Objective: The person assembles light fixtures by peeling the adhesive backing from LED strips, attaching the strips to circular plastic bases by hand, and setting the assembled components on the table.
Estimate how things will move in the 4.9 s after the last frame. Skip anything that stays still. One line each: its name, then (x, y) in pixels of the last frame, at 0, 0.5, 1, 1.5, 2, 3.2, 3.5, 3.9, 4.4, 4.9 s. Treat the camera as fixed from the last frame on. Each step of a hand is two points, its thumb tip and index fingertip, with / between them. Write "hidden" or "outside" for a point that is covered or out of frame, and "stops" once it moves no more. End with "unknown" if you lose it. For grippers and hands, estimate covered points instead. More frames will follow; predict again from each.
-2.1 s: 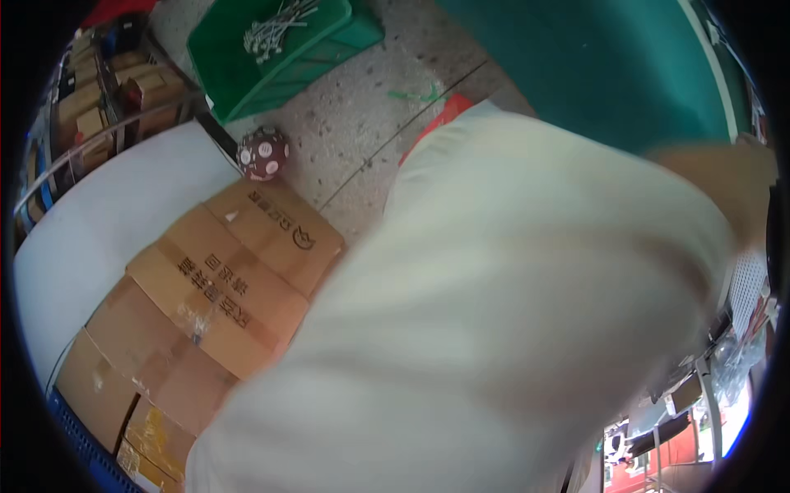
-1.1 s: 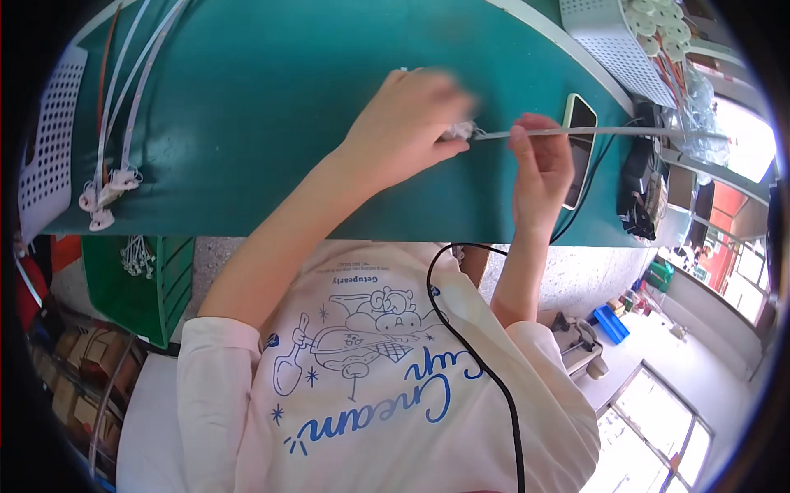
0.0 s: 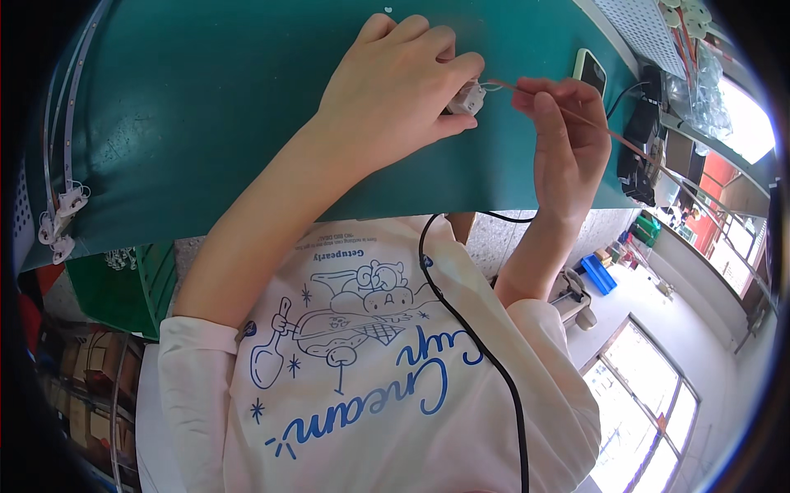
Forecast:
LED strip with round white base: (623, 142) (625, 167) (623, 132) (622, 126) (625, 140) (661, 110) outside (146, 8) (119, 43) (119, 43)
LED strip with round white base: hidden hidden hidden hidden hidden hidden hidden hidden outside (624, 96)
left hand: (459, 115)/(464, 79) (472, 112)/(460, 58) (470, 107)/(463, 59) (470, 107)/(466, 60) (470, 104)/(467, 61) (456, 95)/(471, 63) (251, 90)/(222, 54) (132, 160)/(90, 145) (409, 96)/(421, 40) (412, 115)/(433, 65)
right hand: (542, 96)/(547, 82) (528, 127)/(533, 105) (530, 94)/(537, 86) (537, 93)/(544, 88) (514, 96)/(536, 98) (492, 68)/(509, 72) outside unknown

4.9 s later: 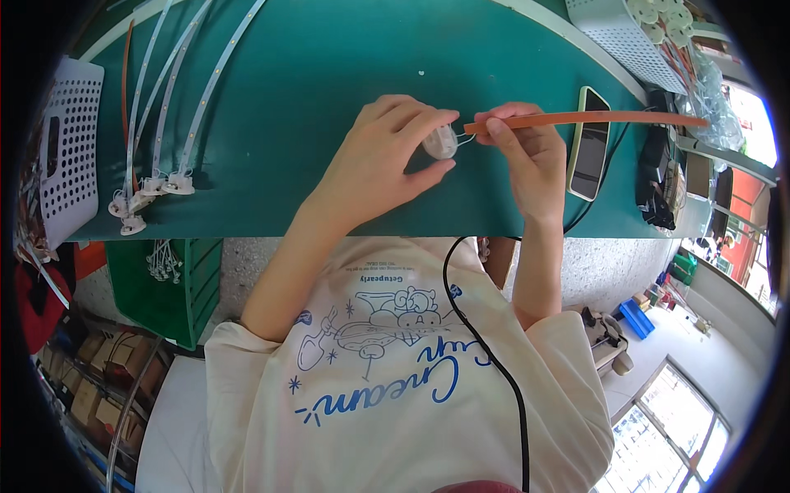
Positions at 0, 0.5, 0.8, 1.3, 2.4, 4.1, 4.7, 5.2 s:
LED strip with round white base: (592, 117) (595, 157) (606, 171) (607, 176) (648, 186) (225, 73) stops
LED strip with round white base: hidden hidden hidden hidden hidden (633, 6) (565, 64) (613, 100)
left hand: (440, 157)/(453, 115) (455, 167)/(449, 130) (468, 178)/(463, 143) (472, 176)/(464, 140) (472, 174)/(470, 128) (354, 126)/(351, 81) (457, 100)/(456, 92) (464, 143)/(452, 115)
right hand: (494, 122)/(490, 112) (506, 139)/(506, 132) (505, 152)/(511, 146) (495, 156)/(504, 152) (500, 153)/(508, 152) (721, 68)/(716, 50) (572, 91)/(582, 73) (504, 107)/(503, 100)

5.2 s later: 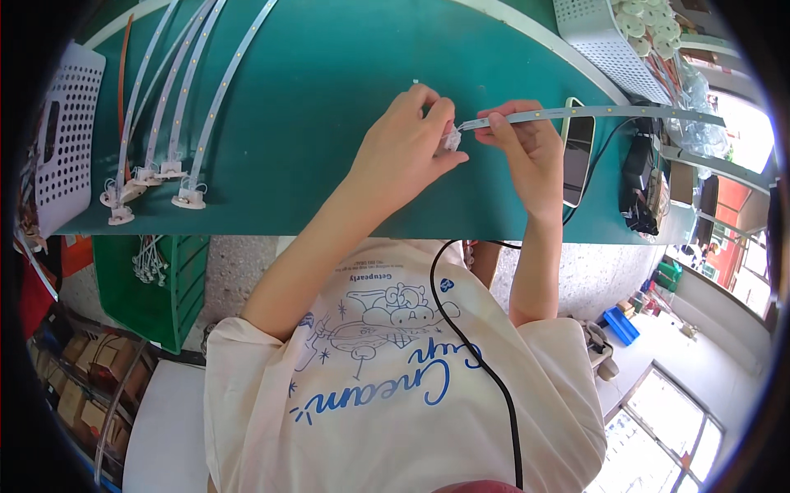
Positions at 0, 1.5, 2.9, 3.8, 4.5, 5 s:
LED strip with round white base: (599, 111) (603, 151) (278, 55) (267, 118) stops
LED strip with round white base: hidden hidden hidden (517, 49) (605, 187) (593, 191)
left hand: (453, 151)/(443, 123) (459, 162)/(455, 129) (214, 184)/(198, 161) (446, 170)/(461, 134) (456, 184)/(454, 157) (451, 192)/(461, 160)
right hand: (493, 117)/(493, 110) (485, 142)/(498, 137) outside (490, 137)/(483, 121) (514, 168)/(503, 155) (518, 166)/(507, 158)

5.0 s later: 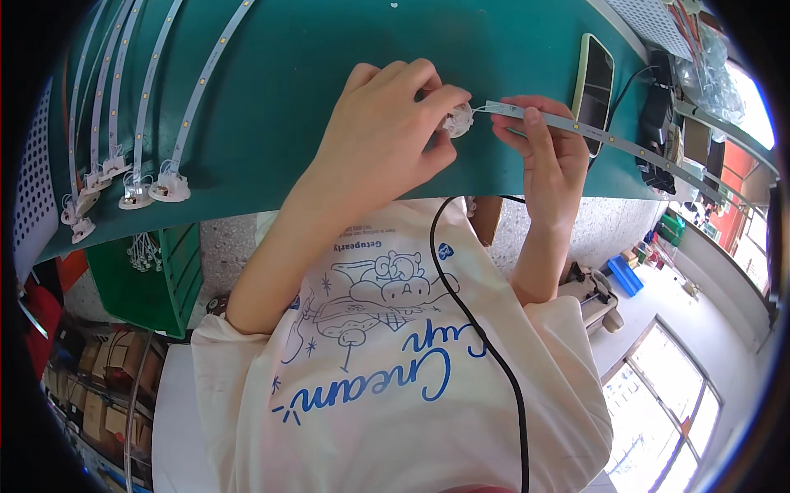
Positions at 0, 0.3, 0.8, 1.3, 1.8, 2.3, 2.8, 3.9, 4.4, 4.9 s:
LED strip with round white base: (623, 144) (622, 154) (626, 164) (636, 170) (653, 209) (677, 193) (674, 128) outside (221, 99) (221, 99)
LED strip with orange backing: hidden hidden hidden hidden hidden hidden hidden hidden (619, 85) (655, 114)
left hand: (448, 138)/(459, 100) (456, 138)/(461, 102) (458, 145)/(459, 107) (465, 142)/(461, 109) (465, 132)/(462, 103) (466, 143)/(480, 92) (420, 130)/(428, 97) (239, 142)/(216, 116) (435, 100)/(427, 18) (493, 125)/(517, 120)
right hand: (532, 108)/(517, 98) (525, 113)/(516, 108) (507, 124)/(512, 118) (501, 130)/(510, 125) (494, 125)/(502, 121) (499, 120)/(506, 117) (445, 100)/(459, 79) unknown

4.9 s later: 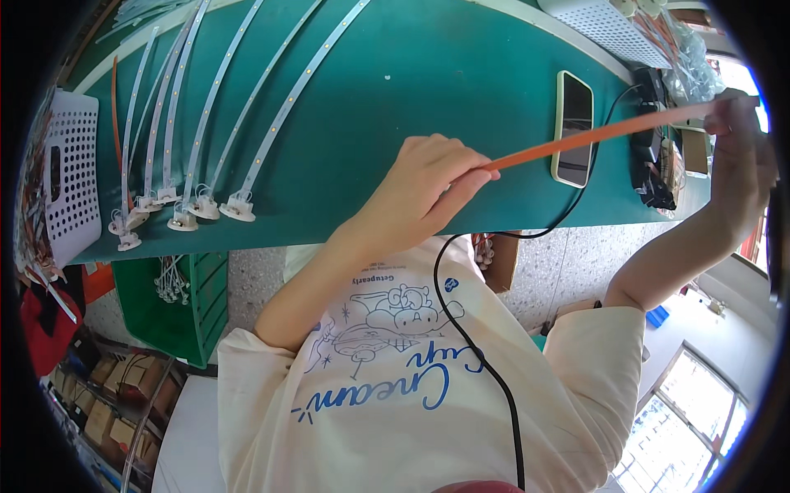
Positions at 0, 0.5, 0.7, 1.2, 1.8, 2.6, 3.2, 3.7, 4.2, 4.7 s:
LED strip with orange backing: (605, 132) (580, 107) (598, 114) (582, 129) (581, 150) (579, 167) (575, 169) (573, 165) (593, 177) (603, 176)
round white plastic base: (427, 152) (428, 143) (427, 152) (431, 158) (432, 168) (435, 179) (441, 178) (439, 178) (444, 175) (451, 175)
left hand: (474, 172)/(495, 164) (461, 153)/(469, 118) (444, 167)/(449, 124) (433, 179)/(432, 135) (430, 188)/(438, 145) (440, 196)/(426, 157) (439, 193)/(438, 161) (439, 193)/(440, 161) (443, 191)/(444, 159) (441, 179)/(433, 163)

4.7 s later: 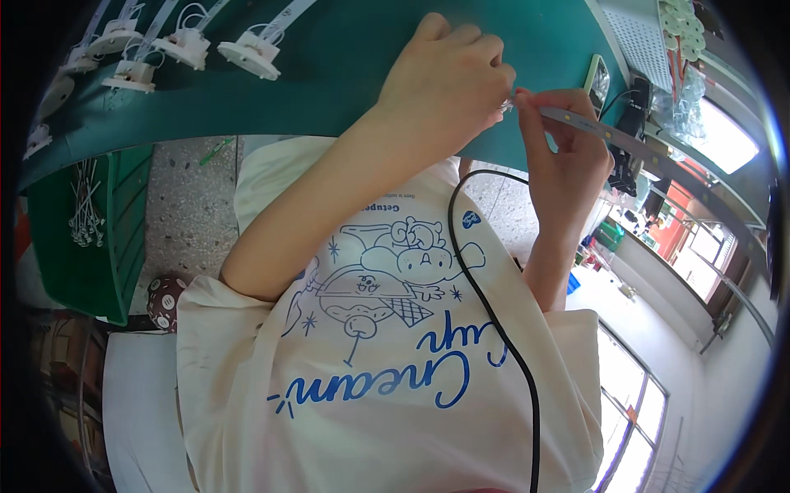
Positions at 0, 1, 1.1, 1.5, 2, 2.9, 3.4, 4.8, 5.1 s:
LED strip with orange backing: (660, 163) (667, 185) (673, 163) (630, 143) (596, 171) (577, 120) (598, 124) (637, 135) (644, 141)
round white plastic base: (506, 104) (507, 109) (508, 109) (493, 99) (479, 98) (462, 74) (493, 86) hidden hidden
left hand: (491, 104)/(491, 85) (490, 109)/(501, 87) (491, 119)/(500, 97) (480, 119)/(489, 86) (475, 119)/(472, 90) (459, 89)/(480, 73) (479, 102)/(505, 74) (460, 58)/(474, 44) (462, 67)/(482, 54)
right hand: (525, 98)/(535, 100) (546, 99)/(555, 98) (559, 90)/(569, 87) (511, 119)/(515, 99) (486, 124)/(489, 111) (483, 91)/(487, 79) (514, 94)/(507, 92) (637, 134)/(626, 141) (627, 120)/(622, 133)

